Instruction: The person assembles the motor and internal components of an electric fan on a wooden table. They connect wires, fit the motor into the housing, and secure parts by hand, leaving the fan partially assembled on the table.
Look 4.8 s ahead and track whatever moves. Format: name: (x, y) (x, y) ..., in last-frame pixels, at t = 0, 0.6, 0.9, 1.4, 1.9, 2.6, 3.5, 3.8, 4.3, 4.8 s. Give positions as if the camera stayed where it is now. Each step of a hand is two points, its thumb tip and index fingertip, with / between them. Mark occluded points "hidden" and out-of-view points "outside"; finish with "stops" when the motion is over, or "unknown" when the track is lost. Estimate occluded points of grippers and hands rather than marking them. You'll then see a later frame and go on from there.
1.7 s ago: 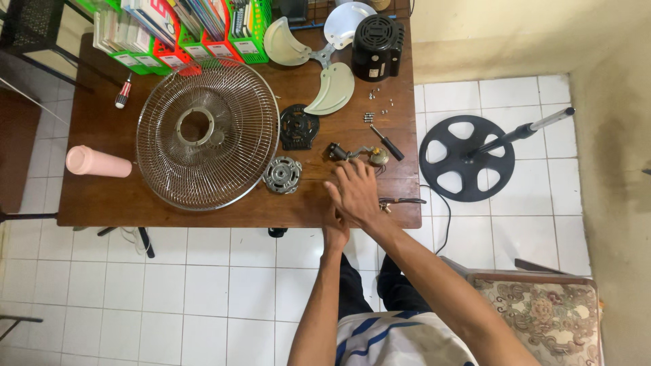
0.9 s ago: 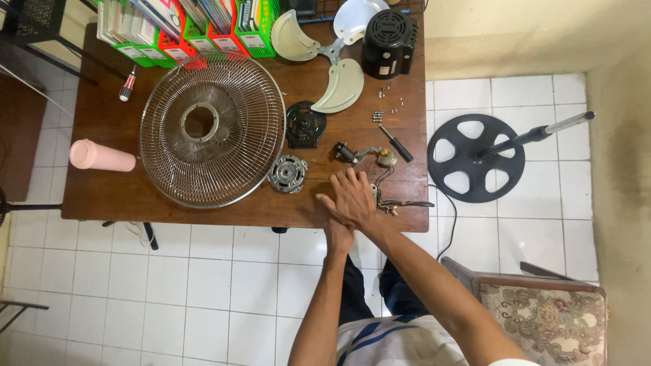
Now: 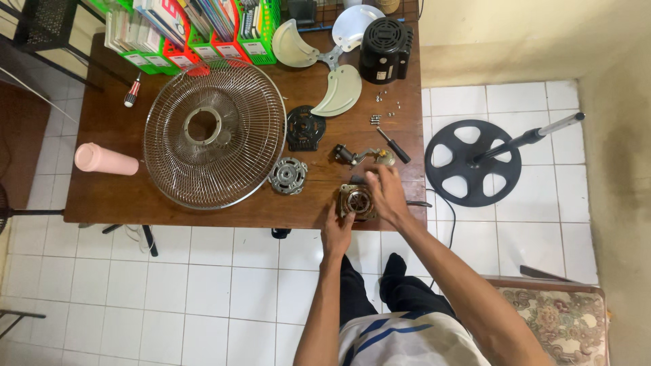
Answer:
silver metal motor end cover: (288, 176) (288, 176) (288, 176) (288, 176) (288, 176) (294, 172) (315, 160) (322, 147) (351, 164) (386, 178)
left hand: (354, 213)/(335, 200) (327, 224)/(299, 206) (303, 228)/(276, 212) (271, 213)/(256, 201) (277, 198)/(272, 191) (288, 186)/(285, 183) (299, 173)/(294, 158) (301, 167)/(290, 139) (330, 192)/(311, 144) (351, 202)/(359, 196)
right hand: (368, 174)/(369, 170) (362, 225)/(368, 191) (342, 226)/(343, 193) (305, 211)/(307, 180) (289, 189)/(296, 175) (304, 170)/(313, 161) (325, 175)/(345, 161) (338, 174)/(356, 149) (367, 194)/(388, 162) (440, 209)/(422, 165)

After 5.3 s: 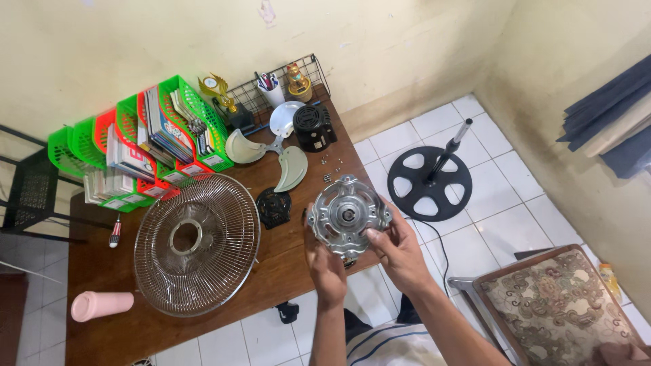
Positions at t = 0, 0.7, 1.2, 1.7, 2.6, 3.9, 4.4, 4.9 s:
silver metal motor end cover: (348, 216) (330, 230) (307, 230) (292, 235) (287, 230) (289, 233) (288, 236) (294, 236)
left hand: (318, 245)/(315, 212) (299, 244)/(317, 220) (280, 252)/(293, 219) (276, 277)/(275, 234) (252, 256)/(274, 237) (260, 271)/(268, 231) (256, 278)/(269, 237) (262, 276)/(278, 237)
right hand: (369, 234)/(370, 198) (327, 233)/(339, 202) (325, 220)/(319, 199) (303, 237)/(309, 198) (302, 242)/(309, 196) (309, 220)/(310, 194) (304, 242)/(311, 196) (316, 239)/(319, 198)

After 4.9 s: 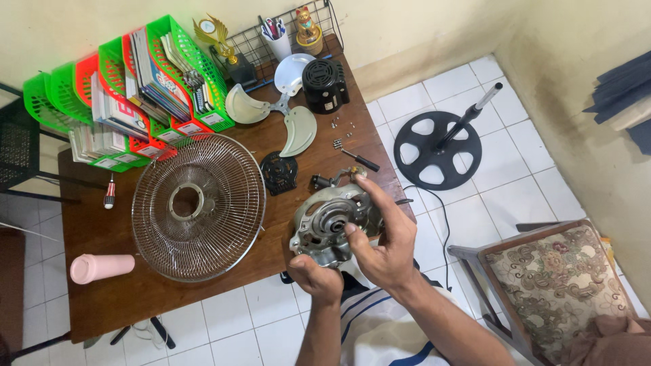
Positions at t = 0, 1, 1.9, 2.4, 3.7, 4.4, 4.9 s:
silver metal motor end cover: (334, 224) (337, 212) (336, 215) (331, 211) (335, 214) (355, 206) (380, 201)
left hand: (292, 263)/(305, 218) (329, 211)/(321, 197) (324, 208)/(320, 206) (313, 201)/(318, 200) (337, 207)/(325, 201) (372, 209)/(334, 204) (354, 217)/(334, 191)
right hand: (355, 225)/(361, 181) (363, 222)/(372, 181) (374, 213)/(367, 186) (369, 206)/(361, 180) (367, 215)/(365, 187) (386, 208)/(384, 179) (415, 199)/(403, 178)

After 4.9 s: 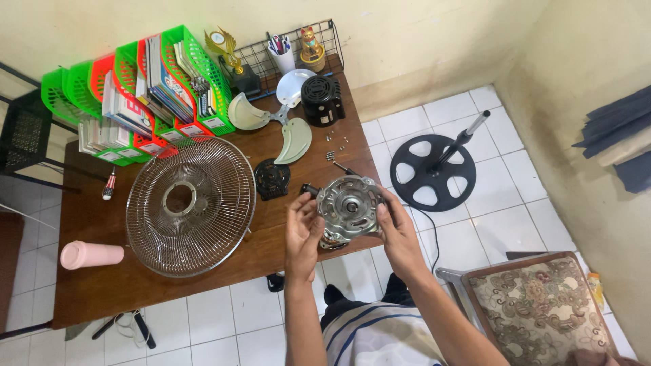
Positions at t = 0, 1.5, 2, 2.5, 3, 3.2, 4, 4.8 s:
silver metal motor end cover: (350, 206) (322, 238) (292, 242) (301, 223) (312, 224) (320, 230) (327, 230) (327, 229)
left hand: (322, 219)/(310, 195) (289, 241)/(311, 231) (279, 220)/(297, 221) (251, 212)/(283, 208) (300, 237)/(286, 211) (312, 247)/(300, 222) (314, 238)/(308, 225) (315, 229)/(309, 225)
right hand: (381, 207)/(374, 187) (351, 226)/(344, 211) (313, 224)/(305, 225) (324, 214)/(315, 217) (332, 228)/(331, 223) (338, 228)/(337, 222) (339, 229)/(341, 225) (334, 224)/(338, 212)

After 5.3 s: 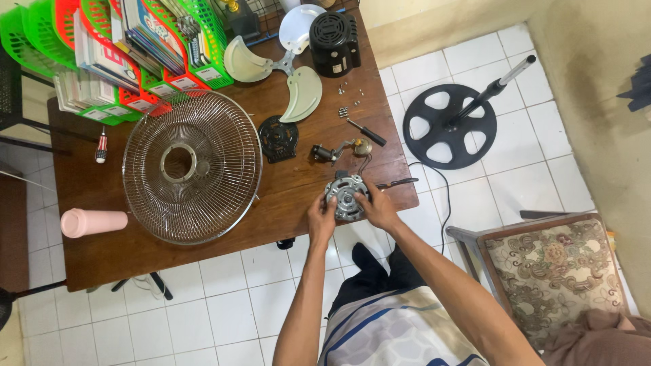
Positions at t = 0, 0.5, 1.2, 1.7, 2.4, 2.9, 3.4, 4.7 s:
left hand: (335, 197)/(329, 191) (335, 197)/(326, 190) (338, 203)/(328, 201) (340, 203)/(331, 201) (333, 204)/(326, 201) (334, 205)/(326, 200) (331, 203)/(325, 197) (324, 186)/(328, 192)
right hand: (357, 194)/(363, 177) (354, 197)/(362, 179) (355, 194)/(358, 173) (358, 194)/(358, 173) (353, 196)/(356, 176) (354, 194)/(356, 173) (353, 194)/(356, 175) (366, 175)/(367, 184)

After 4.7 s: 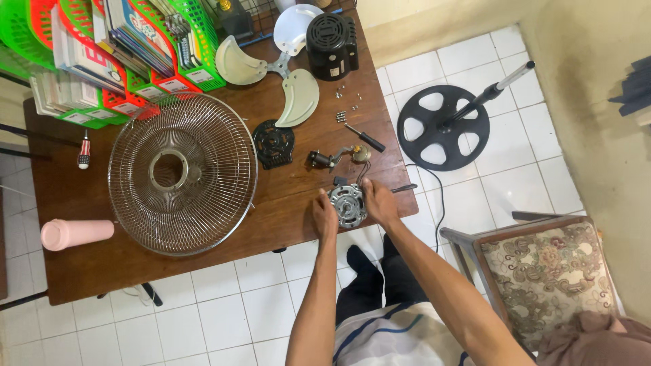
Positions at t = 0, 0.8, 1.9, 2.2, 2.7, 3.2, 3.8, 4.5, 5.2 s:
left hand: (323, 192)/(326, 196) (321, 191)/(321, 192) (322, 191)/(321, 196) (320, 186)/(322, 190) (319, 192)/(324, 194) (322, 183)/(324, 189) (321, 181)/(326, 190) (326, 195)/(317, 199) (341, 217)/(344, 221)
right hand: (365, 180)/(366, 188) (363, 179)/(364, 180) (359, 228)/(343, 183) (360, 185)/(353, 175) (353, 174)/(352, 177) (348, 172)/(359, 179) (352, 174)/(360, 181) (371, 199)/(380, 201) (360, 205)/(370, 217)

